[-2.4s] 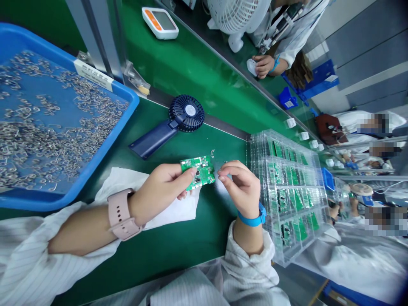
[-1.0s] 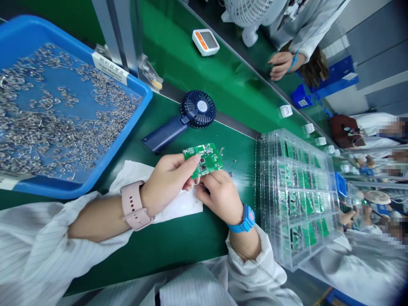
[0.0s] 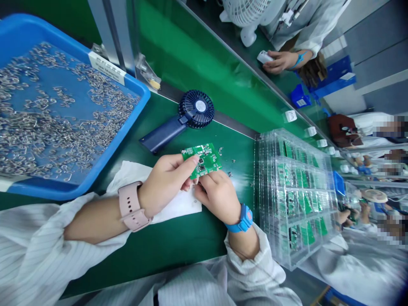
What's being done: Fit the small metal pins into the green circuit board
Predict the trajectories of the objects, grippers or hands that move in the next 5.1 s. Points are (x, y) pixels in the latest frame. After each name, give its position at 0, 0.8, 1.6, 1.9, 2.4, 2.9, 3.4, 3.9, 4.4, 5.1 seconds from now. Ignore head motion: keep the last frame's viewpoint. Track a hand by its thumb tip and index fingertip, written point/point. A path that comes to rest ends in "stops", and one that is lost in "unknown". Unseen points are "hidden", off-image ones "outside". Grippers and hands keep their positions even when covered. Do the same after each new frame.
green circuit board: (201, 161) (201, 160) (200, 160) (201, 161) (201, 162) (202, 162) (207, 169) (206, 169) (203, 169) (201, 168)
small metal pin: hidden hidden (197, 206) (197, 206) (194, 209) (218, 182) (226, 174) (222, 175) (217, 176) (214, 176)
left hand: (199, 156)/(188, 179) (199, 157)/(189, 179) (197, 157)/(188, 178) (198, 157)/(189, 178) (198, 157)/(186, 180) (200, 159)/(190, 181) (204, 168)/(195, 189) (205, 167)/(195, 189) (204, 166)/(195, 188) (203, 164)/(192, 187)
right hand: (197, 184)/(195, 184) (200, 186)/(199, 182) (245, 229)/(225, 209) (208, 225)/(205, 220) (196, 209)/(195, 209) (221, 183)/(220, 183) (229, 175)/(240, 161) (226, 177)/(238, 165) (221, 176)/(226, 165) (219, 176)/(220, 173)

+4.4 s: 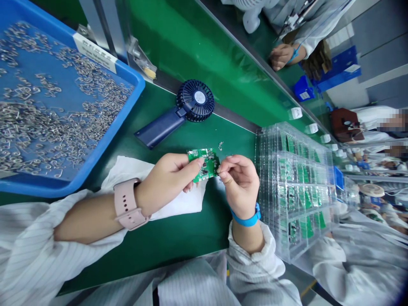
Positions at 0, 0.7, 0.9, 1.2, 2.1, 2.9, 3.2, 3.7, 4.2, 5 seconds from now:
left hand: (203, 161)/(194, 183) (202, 159)/(191, 182) (200, 157)/(191, 182) (200, 157)/(190, 181) (203, 158)/(192, 181) (199, 156)/(189, 180) stops
right hand: (221, 171)/(227, 159) (219, 171)/(220, 168) (219, 170)/(222, 168) (217, 170)/(217, 171) (221, 169)/(220, 168) (215, 166)/(212, 170) (246, 162)/(248, 152) (216, 172)/(216, 165) (218, 170)/(215, 169) (218, 166)/(216, 162)

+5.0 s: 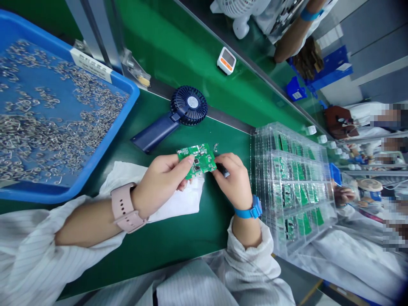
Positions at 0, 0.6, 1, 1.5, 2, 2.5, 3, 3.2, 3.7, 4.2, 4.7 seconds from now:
small metal pin: hidden hidden hidden (215, 162) (216, 161) (223, 161) (215, 167) (214, 164) stops
right hand: (214, 167)/(211, 163) (218, 163)/(208, 163) (214, 167)/(208, 161) (216, 165)/(209, 165) (221, 164)/(214, 164) (226, 166)/(232, 160) (217, 167)/(216, 168) (218, 167)/(217, 168) (217, 167)/(219, 166) (223, 169)/(223, 169) (214, 169)/(216, 165)

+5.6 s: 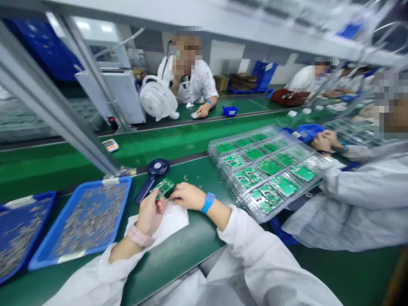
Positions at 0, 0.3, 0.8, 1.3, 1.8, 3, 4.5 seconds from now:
left hand: (161, 188)/(158, 202) (163, 188)/(158, 201) (164, 189)/(160, 202) (162, 190)/(161, 202) (166, 194)/(167, 208) (169, 195)/(166, 209) (170, 198)/(169, 212)
right hand: (173, 204)/(169, 203) (172, 201)/(172, 200) (182, 182)/(180, 182) (179, 187)/(179, 187) stops

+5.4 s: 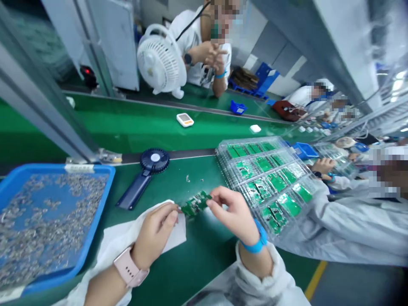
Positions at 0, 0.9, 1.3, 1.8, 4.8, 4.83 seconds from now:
green circuit board: (194, 205) (248, 168) stops
left hand: (178, 209)/(181, 219) (195, 255)/(207, 248) (175, 232)/(188, 229) (145, 199)/(155, 195) unknown
right hand: (208, 202)/(212, 205) (256, 169)/(256, 165) (251, 169)/(255, 165) (166, 284)/(167, 244) unknown

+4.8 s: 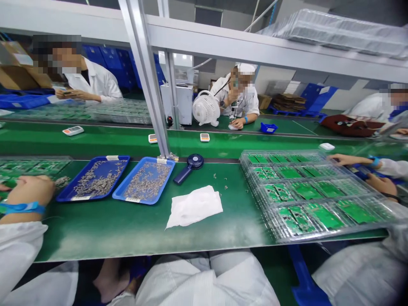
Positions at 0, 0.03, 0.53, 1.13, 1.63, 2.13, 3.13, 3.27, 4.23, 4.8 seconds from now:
green circuit board: (279, 158) (279, 158) (279, 158) (279, 158) (267, 156) (211, 174) (208, 187) (202, 177) stops

